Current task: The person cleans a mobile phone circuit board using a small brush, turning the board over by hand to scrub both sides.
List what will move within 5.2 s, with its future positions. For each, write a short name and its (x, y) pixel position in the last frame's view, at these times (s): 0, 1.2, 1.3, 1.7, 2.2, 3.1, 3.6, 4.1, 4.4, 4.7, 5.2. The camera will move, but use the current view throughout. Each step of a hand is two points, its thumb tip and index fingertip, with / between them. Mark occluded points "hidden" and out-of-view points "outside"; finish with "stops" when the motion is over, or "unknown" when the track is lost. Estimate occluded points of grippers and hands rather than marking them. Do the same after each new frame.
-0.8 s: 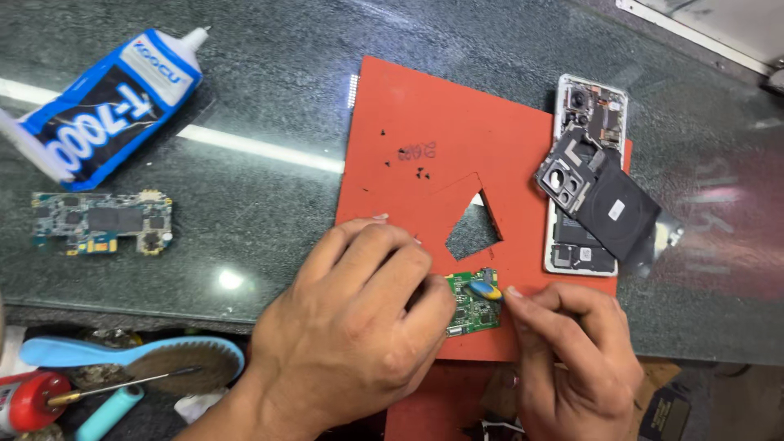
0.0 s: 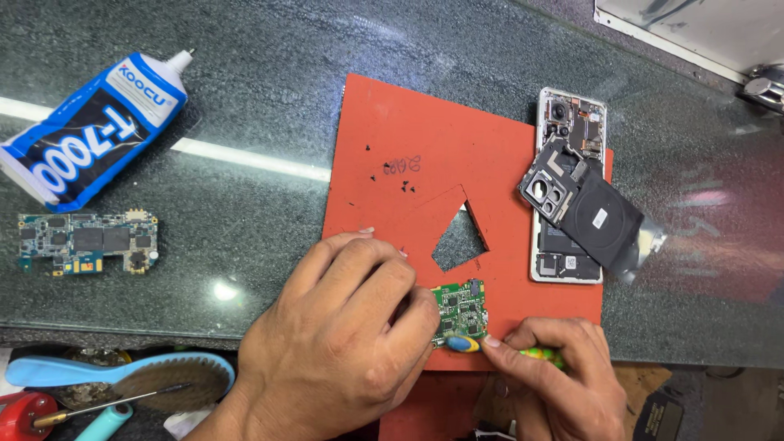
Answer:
blue and green toothbrush: (500, 349) (507, 327) (511, 328) (506, 325) (512, 323) (518, 326) (518, 326) (522, 301) (476, 325) (499, 310) (490, 315)
green circuit board: (453, 314) (481, 307) (476, 305) (465, 305) (465, 298) (455, 295) (452, 293) (464, 301) (475, 302) (471, 299) (467, 298)
black phone inner cover with charging coil: (588, 211) (588, 211) (588, 211) (588, 211) (588, 211) (626, 213) (610, 235) (603, 238) stops
left hand: (430, 325)/(412, 308) (444, 359)/(477, 323) (437, 357)/(473, 329) (428, 353)/(465, 328) (422, 344)/(459, 318) (414, 337)/(445, 317) (411, 338)/(439, 315) (439, 339)/(454, 289) (450, 340)/(465, 281) (449, 333)/(462, 281) (446, 334)/(456, 282)
right hand: (497, 364)/(492, 344) (536, 343)/(544, 329) (539, 345)/(548, 329) (536, 339)/(546, 329) (530, 345)/(552, 320) (673, 247)/(690, 234) (675, 272)/(727, 253) (567, 333)/(560, 301) (510, 369)/(485, 326) (519, 344)/(503, 313) (508, 338)/(510, 321)

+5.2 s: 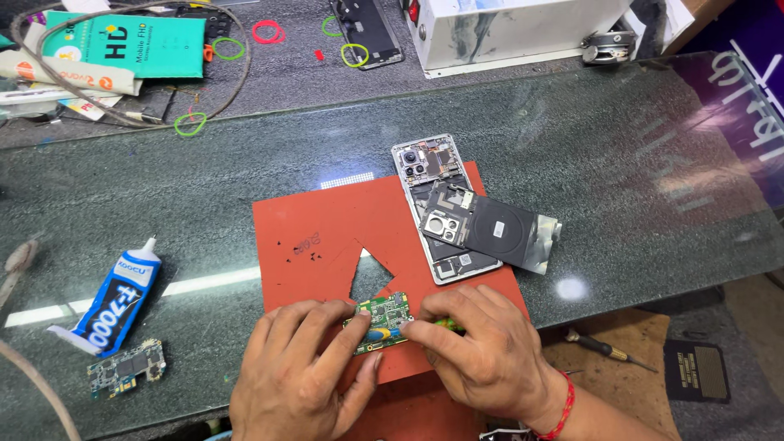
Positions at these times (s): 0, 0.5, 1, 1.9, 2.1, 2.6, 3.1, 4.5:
blue and green toothbrush: (416, 328) (413, 334) (422, 319) (422, 317) (419, 322) (401, 340) (530, 243) (539, 215)
green circuit board: (379, 322) (379, 325) (378, 323) (383, 326) (381, 328) (384, 321) (382, 327) (408, 331)
black phone inner cover with charging coil: (489, 228) (489, 228) (489, 228) (489, 228) (489, 228) (489, 228) (481, 229) (499, 193)
left hand: (373, 357)/(362, 314) (373, 359)/(366, 325) (370, 359)/(357, 316) (368, 367)/(362, 322) (368, 367)/(362, 322) (364, 362)/(355, 322) (361, 370)/(355, 327) (422, 192)/(390, 173)
right hand: (425, 341)/(408, 326) (426, 348)/(409, 329) (444, 331)/(409, 319) (443, 329)/(404, 311) (434, 337)/(398, 319) (428, 365)/(395, 341) (516, 245)/(514, 228) (521, 223)/(502, 216)

